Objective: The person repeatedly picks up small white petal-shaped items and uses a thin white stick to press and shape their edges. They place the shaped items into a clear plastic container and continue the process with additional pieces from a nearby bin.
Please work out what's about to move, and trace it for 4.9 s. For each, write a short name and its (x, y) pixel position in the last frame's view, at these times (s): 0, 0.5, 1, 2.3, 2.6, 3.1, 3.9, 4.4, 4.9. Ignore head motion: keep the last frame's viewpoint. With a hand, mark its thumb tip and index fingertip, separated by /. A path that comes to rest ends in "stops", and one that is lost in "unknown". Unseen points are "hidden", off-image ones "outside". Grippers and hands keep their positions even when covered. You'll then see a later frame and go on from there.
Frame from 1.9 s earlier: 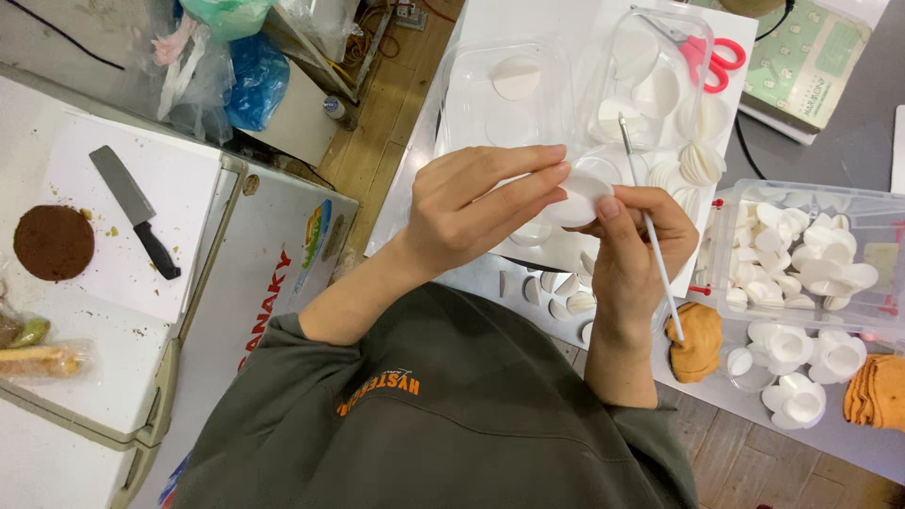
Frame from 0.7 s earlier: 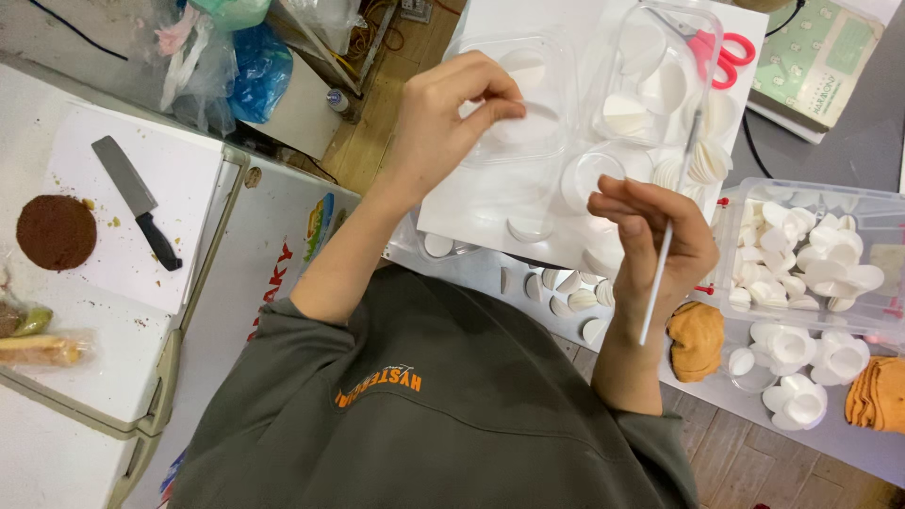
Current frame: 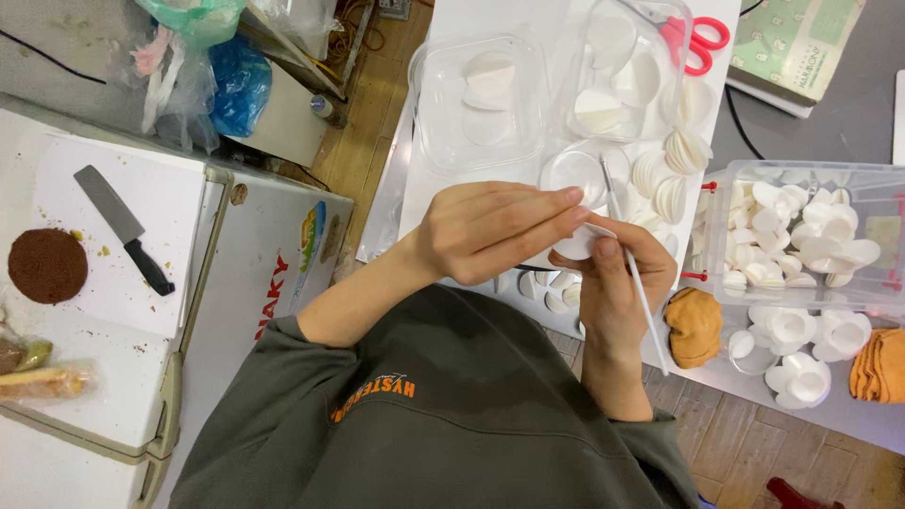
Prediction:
thin white brush: (633, 266) (652, 276) (669, 285) (682, 285) (684, 287) (686, 288) (686, 269) (647, 275) (635, 278)
layered white paper petal cluster: (577, 240) (614, 246) (616, 243) (630, 248) (633, 249) (633, 250) (627, 240) (561, 264) (564, 259)
left hand: (557, 225)/(580, 206) (590, 245)/(607, 231) (595, 244)/(599, 230) (643, 57)/(628, 66) (638, 61)/(633, 66) (632, 80)/(627, 72) (584, 236)/(610, 212) (549, 246)/(560, 213) (562, 247)/(581, 214)
right hand: (608, 237)/(592, 220) (636, 254)/(612, 235) (595, 268)/(648, 241) (631, 260)/(646, 254) (632, 261)/(650, 255) (635, 261)/(650, 257) (634, 231)/(653, 226) (592, 282)/(625, 233) (592, 268)/(594, 250)

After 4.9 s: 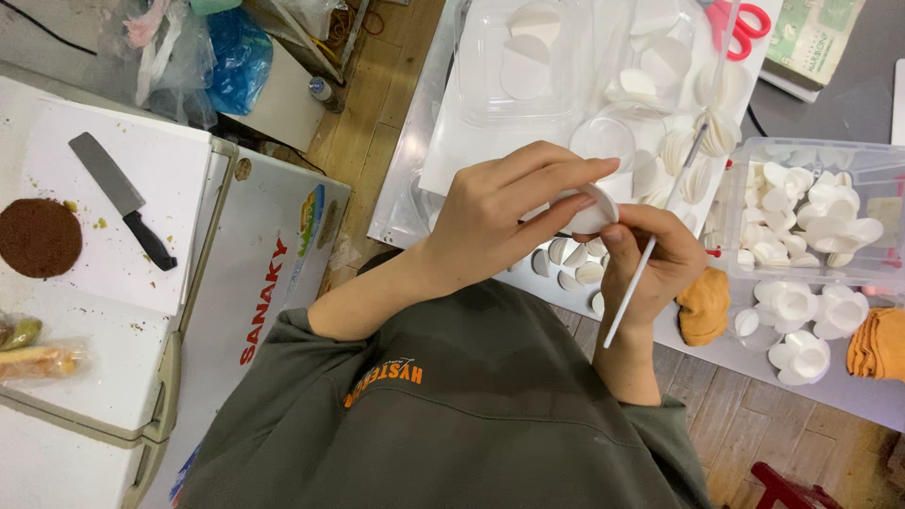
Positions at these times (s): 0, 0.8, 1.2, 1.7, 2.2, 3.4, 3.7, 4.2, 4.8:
thin white brush: (653, 238) (666, 243) (670, 247) (670, 297) (686, 162) (688, 303) (600, 229) (561, 217) (624, 263)
layered white paper petal cluster: (590, 209) (601, 219) (599, 227) (577, 247) (470, 201) (528, 236) (463, 190) (458, 192) (531, 245)
folded white paper petal: (527, 188) (527, 188) (527, 188) (527, 188) (527, 188) (527, 188) (527, 188) (515, 220) (532, 266)
left hand: (586, 200)/(611, 162) (577, 264)/(589, 254) (585, 257)/(586, 219) (542, 279)/(550, 231) (440, 214)/(460, 196) (494, 236)/(506, 229) (433, 194)/(454, 186) (428, 201)/(450, 184) (500, 266)/(517, 236)
right hand: (611, 227)/(612, 212) (613, 232)/(629, 224) (616, 230)/(631, 222) (546, 255)/(573, 262) (638, 143)/(655, 155) (641, 308)/(628, 258) (551, 258)/(557, 217) (539, 239)/(528, 224) (539, 263)/(541, 266)

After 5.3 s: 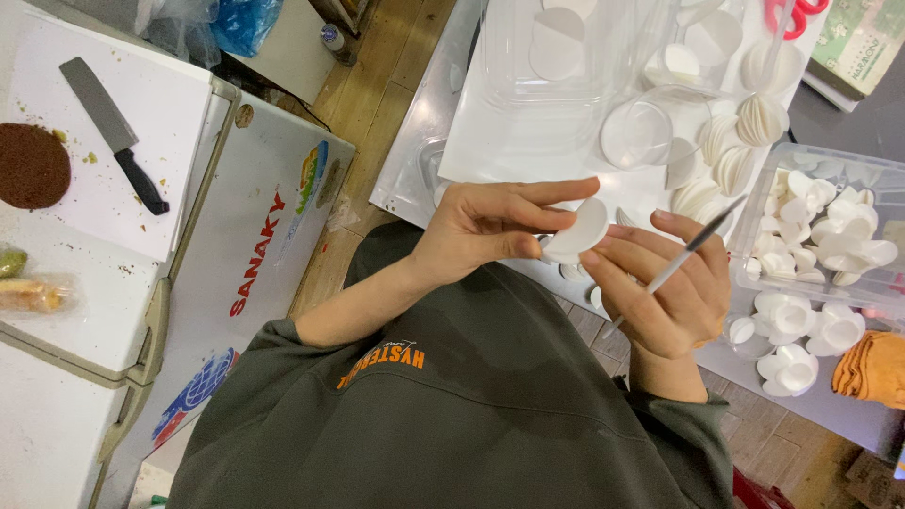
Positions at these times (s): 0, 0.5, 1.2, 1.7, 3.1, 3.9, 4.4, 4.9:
thin white brush: (670, 269) (648, 230) (670, 225) (711, 134) (694, 242) (745, 258) (745, 260) (804, 241)
layered white paper petal cluster: (577, 230) (554, 226) (583, 218) (539, 215) (626, 272) (684, 251) (682, 251) (716, 227)
left hand: (543, 254)/(564, 223) (551, 219)/(553, 210) (552, 222)/(567, 205) (522, 201)/(537, 182) (632, 251)/(636, 215) outside (685, 6)/(687, 21) (731, 66)/(713, 56)
right hand: (589, 244)/(587, 257) (570, 228)/(587, 222) (611, 227)/(626, 183) (659, 125)/(673, 128) (636, 256)/(648, 245) (695, 256)/(713, 244) (694, 259)/(710, 244) (736, 230)/(767, 222)

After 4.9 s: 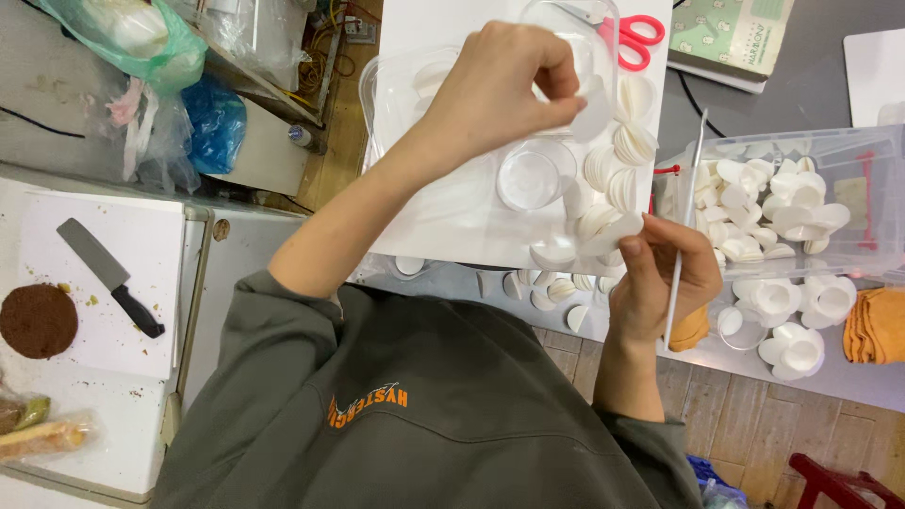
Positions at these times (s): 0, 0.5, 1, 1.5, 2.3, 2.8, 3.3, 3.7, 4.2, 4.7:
thin white brush: (686, 229) (669, 210) (664, 214) (685, 219) (641, 219) (620, 210) (593, 217) (575, 209) (589, 211) (568, 244)
layered white paper petal cluster: (611, 235) (586, 201) (580, 203) (593, 206) (571, 226) (552, 224) (532, 219) (521, 251) (528, 247) (524, 264)
folded white paper petal: (590, 110) (575, 194) hidden hidden hidden hidden hidden hidden hidden hidden
left hand: (567, 103)/(549, 99) (563, 192)/(534, 199) (558, 198)/(531, 200) (568, 201)/(575, 174) (566, 225)/(566, 212) (533, 229)/(529, 201) (504, 233)/(519, 199) (501, 247)/(519, 223) (509, 249)/(524, 219) (528, 294)/(538, 251)
right hand: (627, 233)/(652, 219) (599, 204)/(626, 200) (593, 205)/(617, 202) (609, 218)/(632, 224) (551, 249)/(590, 217) (558, 215)/(576, 200) (537, 229)/(557, 199) (502, 299)/(539, 219) (564, 236)/(564, 210) (547, 288)/(545, 223)

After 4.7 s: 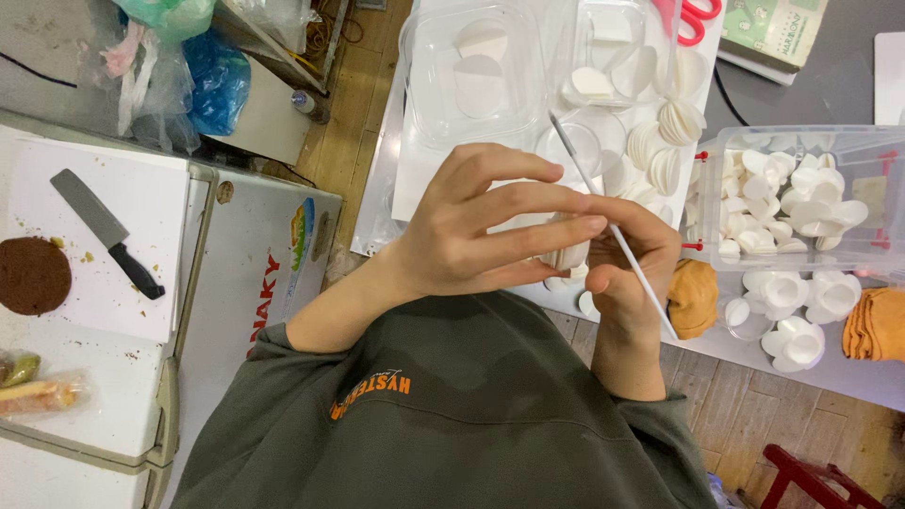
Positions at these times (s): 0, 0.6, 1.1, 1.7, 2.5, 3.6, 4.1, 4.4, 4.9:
thin white brush: (612, 226) (608, 251) (603, 257) (595, 263) (591, 264) (750, 302) (732, 255) (722, 243) (672, 240)
layered white paper petal cluster: (570, 243) (572, 258) (564, 258) (556, 269) (553, 269) hidden hidden hidden hidden
left hand: (575, 274)/(601, 228) (546, 311)/(571, 233) (543, 302)/(558, 247) (530, 321)/(558, 244) (532, 328)/(558, 239) (492, 209)/(494, 166) unknown
right hand: (589, 270)/(587, 204) (579, 291)/(579, 221) (568, 287)/(582, 225) (576, 294)/(565, 228) (557, 299)/(565, 218) (744, 283)/(739, 273) (728, 247)/(738, 209) (708, 239)/(704, 202) (647, 228)/(646, 190)

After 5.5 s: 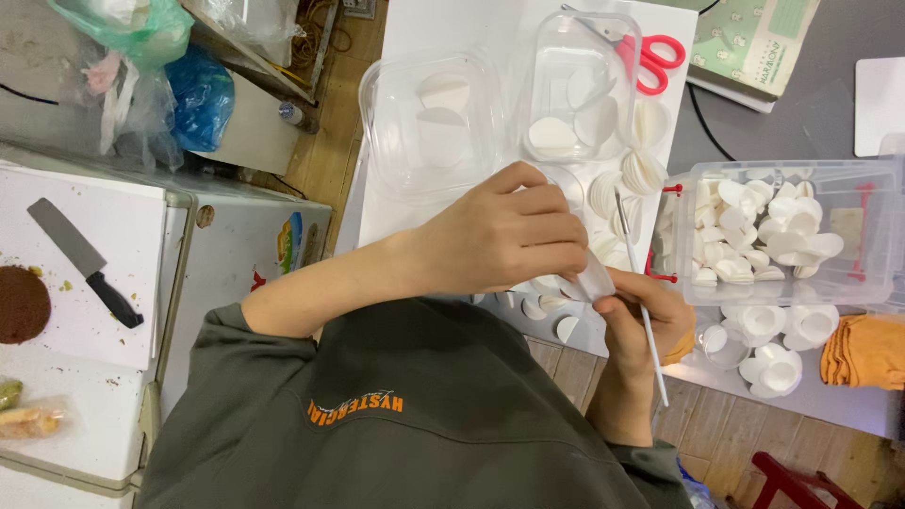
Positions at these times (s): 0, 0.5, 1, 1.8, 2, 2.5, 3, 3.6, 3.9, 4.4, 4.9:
thin white brush: (642, 298) (669, 283) (637, 292) (627, 286) (639, 290) (640, 287) (640, 286) (639, 284) (641, 287) (618, 260) (604, 265)
folded white paper petal: (441, 136) (441, 136) (441, 136) (441, 136) (441, 136) (441, 136) (441, 136) (441, 136) (446, 149) (524, 254) (513, 254)
folded white paper petal: (591, 279) (610, 270) (574, 281) (557, 274) (569, 278) (570, 274) (569, 275) (568, 274) (569, 276) (546, 247) (533, 247)
left hand: (568, 264)/(569, 262) (450, 255)/(451, 252) (435, 130)/(427, 106) (456, 142)/(435, 120) (458, 141)/(440, 119) (452, 131)/(435, 93) (436, 99)/(433, 86) (440, 105)/(430, 106) (445, 105)/(430, 110) (508, 243)/(522, 225) (508, 243)/(513, 216)
right hand: (593, 298)/(609, 271) (627, 271)/(637, 264) (593, 276)/(600, 271) (576, 272)/(585, 268) (587, 280)/(599, 266) (587, 270)/(600, 258) (589, 273)/(600, 261) (586, 274)/(598, 261) (589, 275)/(601, 262) (562, 242)/(576, 230) (552, 251)/(561, 238)

